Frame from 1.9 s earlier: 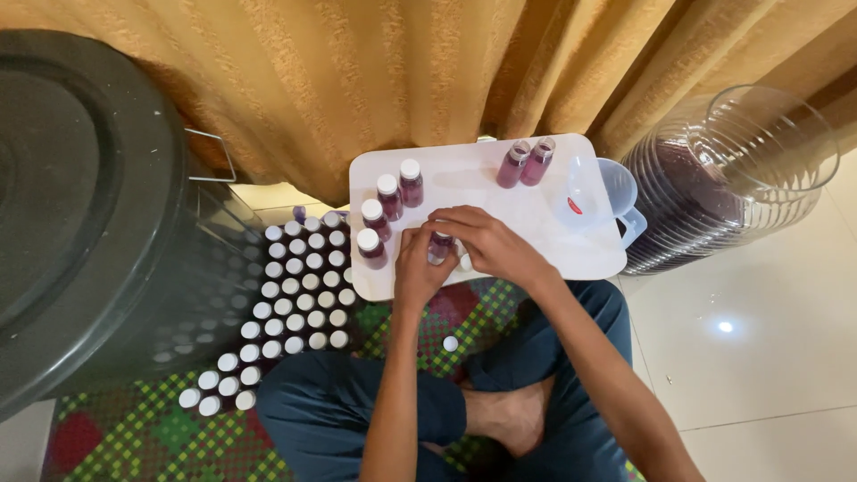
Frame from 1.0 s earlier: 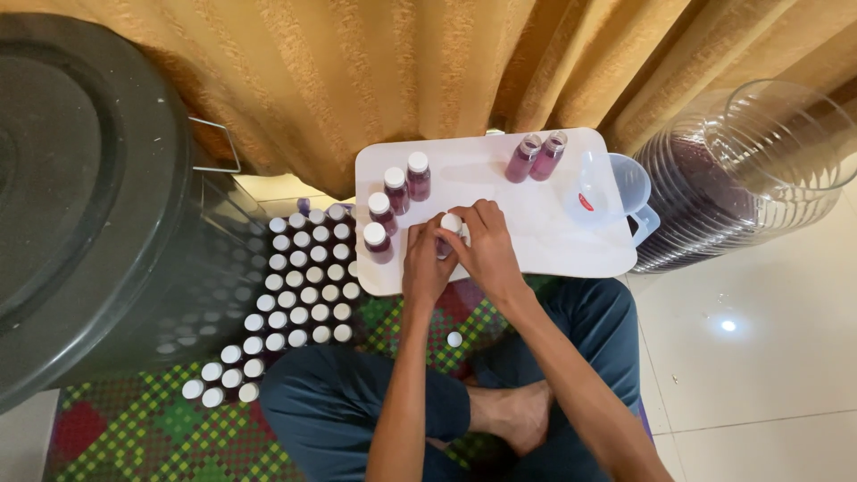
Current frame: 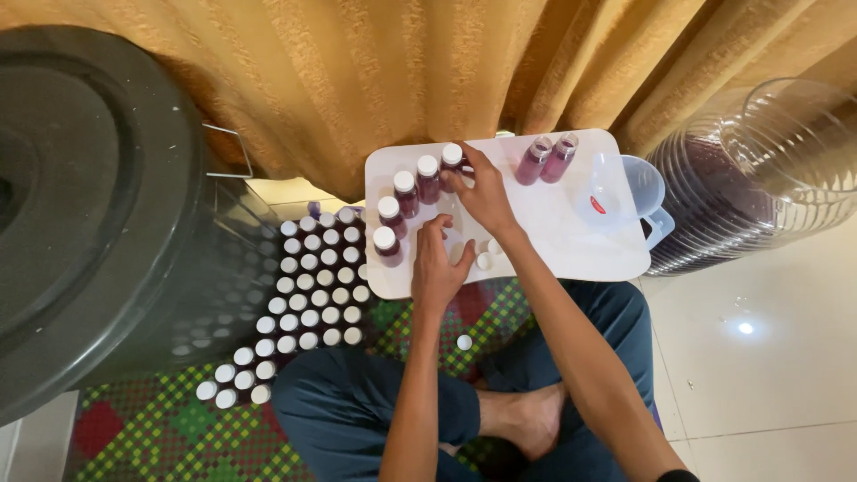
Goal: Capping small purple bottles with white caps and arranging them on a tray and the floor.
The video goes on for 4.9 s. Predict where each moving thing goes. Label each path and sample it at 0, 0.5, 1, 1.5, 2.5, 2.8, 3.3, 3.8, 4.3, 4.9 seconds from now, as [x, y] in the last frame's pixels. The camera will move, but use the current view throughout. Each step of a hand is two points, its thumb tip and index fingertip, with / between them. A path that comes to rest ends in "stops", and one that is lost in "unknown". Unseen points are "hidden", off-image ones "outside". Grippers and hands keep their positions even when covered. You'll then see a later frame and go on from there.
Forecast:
small purple bottle: [533, 161] [533, 161] [529, 168] [468, 237] [468, 239] [469, 237] [467, 240] [465, 240] [451, 224] [418, 226]
white bottle cap: [494, 246] [500, 236] [507, 225] [515, 212] [477, 226] [478, 225] [475, 227] [474, 228] hidden hidden
left hand: [470, 244]/[450, 218] [500, 198]/[497, 183] [545, 175]/[532, 151] [487, 247]/[476, 217] [486, 249]/[472, 222] [484, 251]/[472, 221] [481, 251]/[466, 222] [481, 254]/[464, 223] [460, 260]/[447, 259] [473, 266]/[462, 279]
right hand: [442, 173]/[455, 141] [486, 271]/[486, 251] [516, 254]/[512, 231] [500, 218]/[507, 201] [482, 229]/[468, 212] [474, 233]/[472, 212] [459, 231]/[481, 222] [458, 231]/[481, 224] [438, 231]/[445, 206] [417, 244]/[416, 206]

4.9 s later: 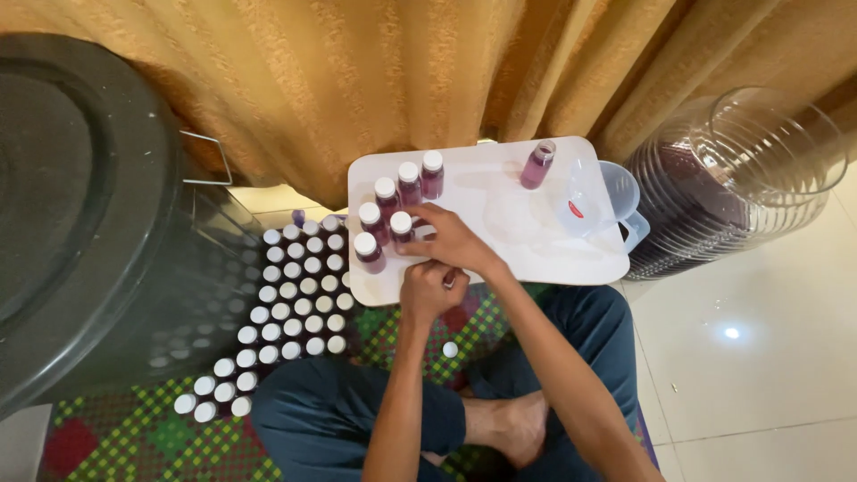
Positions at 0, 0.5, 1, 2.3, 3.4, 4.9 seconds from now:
small purple bottle: [537, 165] [537, 165] [533, 164] [461, 251] [462, 243] [426, 215]
white bottle cap: hidden hidden [535, 222] hidden [469, 232] hidden
left hand: [457, 271]/[446, 285] [499, 217]/[492, 200] [555, 174]/[540, 156] [479, 257]/[466, 226] [476, 254]/[464, 235] [377, 244]/[353, 239]
right hand: [401, 250]/[400, 212] [493, 252]/[493, 245] [530, 223]/[525, 207] [478, 240]/[453, 247] [465, 243]/[462, 221] [427, 249]/[442, 203]

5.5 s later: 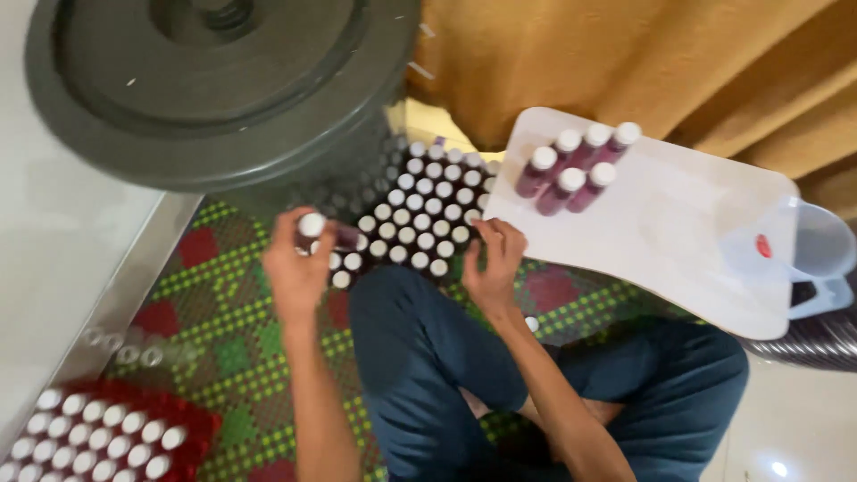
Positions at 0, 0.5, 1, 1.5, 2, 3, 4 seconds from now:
small purple bottle: [560, 191] [560, 191] [560, 191] [570, 182] [487, 201] [321, 284] [325, 286]
small purple bottle: [325, 232] [286, 276] [295, 273] stops
left hand: [332, 225]/[310, 211] [295, 278]/[287, 266] [297, 277]/[272, 268] [599, 190]/[586, 153] [507, 203]/[493, 184] [319, 293]/[324, 275] [618, 189]/[620, 161]
right hand: [476, 240]/[474, 221] [404, 267]/[387, 252] [461, 247]/[447, 234] [596, 208]/[620, 170] [520, 214]/[514, 193] [369, 266]/[351, 262] [603, 216]/[620, 176]

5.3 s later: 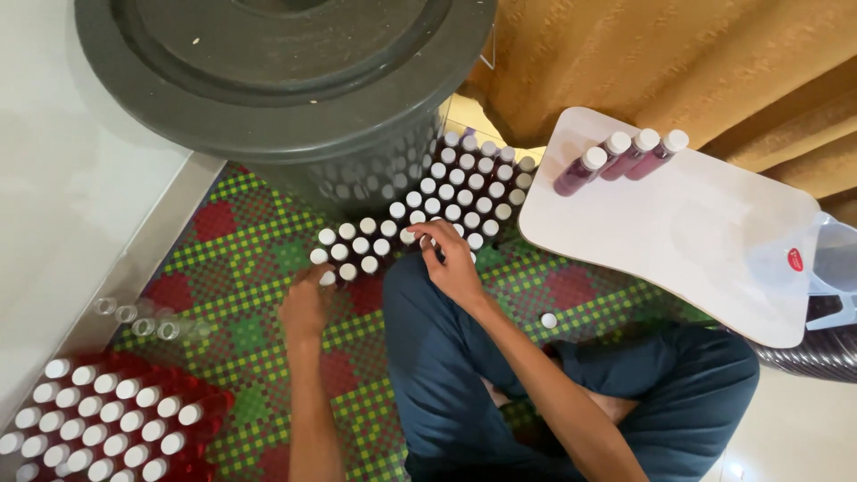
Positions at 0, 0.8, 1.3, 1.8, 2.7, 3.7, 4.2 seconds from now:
small purple bottle: [580, 171] [584, 171] [469, 188] [353, 287] [364, 284] stops
small purple bottle: [608, 151] [608, 151] [608, 151] [608, 151] [608, 151] [354, 276] [342, 293]
left hand: [330, 286]/[334, 269] [611, 178]/[599, 140] [497, 194]/[478, 178] [361, 299]/[355, 277] [541, 212]/[544, 189] [366, 278]/[347, 261] [349, 301]/[341, 282]
right hand: [427, 242]/[406, 231] [609, 215]/[622, 183] [501, 219]/[500, 190] [396, 257]/[380, 249] [584, 208]/[585, 182] [363, 296]/[353, 266] [370, 276]/[344, 266]

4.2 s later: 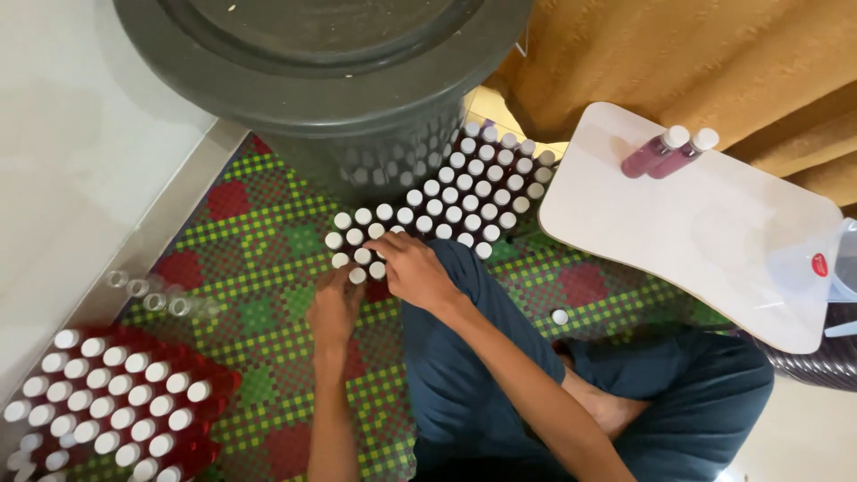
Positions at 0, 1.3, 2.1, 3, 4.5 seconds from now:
small purple bottle: [684, 153] [684, 153] [684, 153] [684, 153] [514, 257]
small purple bottle: [656, 151] [674, 142] [514, 244] [504, 247] hidden
left hand: [364, 284]/[357, 265] [681, 150]/[692, 125] [517, 254]/[521, 239] [527, 203]/[529, 196] [520, 263]/[522, 252]
right hand: [390, 257]/[365, 247] [662, 187]/[721, 147] [609, 216]/[624, 185] [629, 218]/[639, 189] [531, 266]/[533, 232]

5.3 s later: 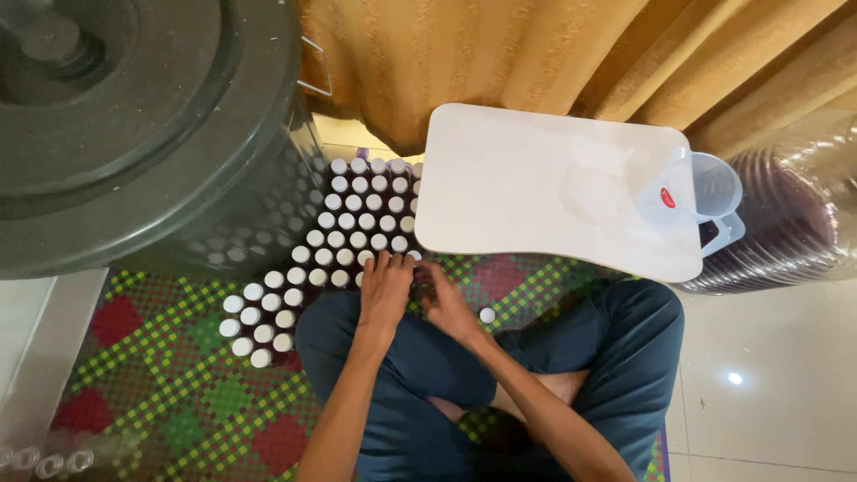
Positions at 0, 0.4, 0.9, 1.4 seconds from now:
small purple bottle: [412, 278] [415, 260] hidden hidden
left hand: [400, 279]/[407, 265] [420, 276]/[414, 263] [546, 229]/[547, 209] [537, 234]/[541, 217]
right hand: [422, 298]/[413, 261] [466, 288]/[453, 264] [603, 259]/[608, 232] [605, 265]/[604, 241]

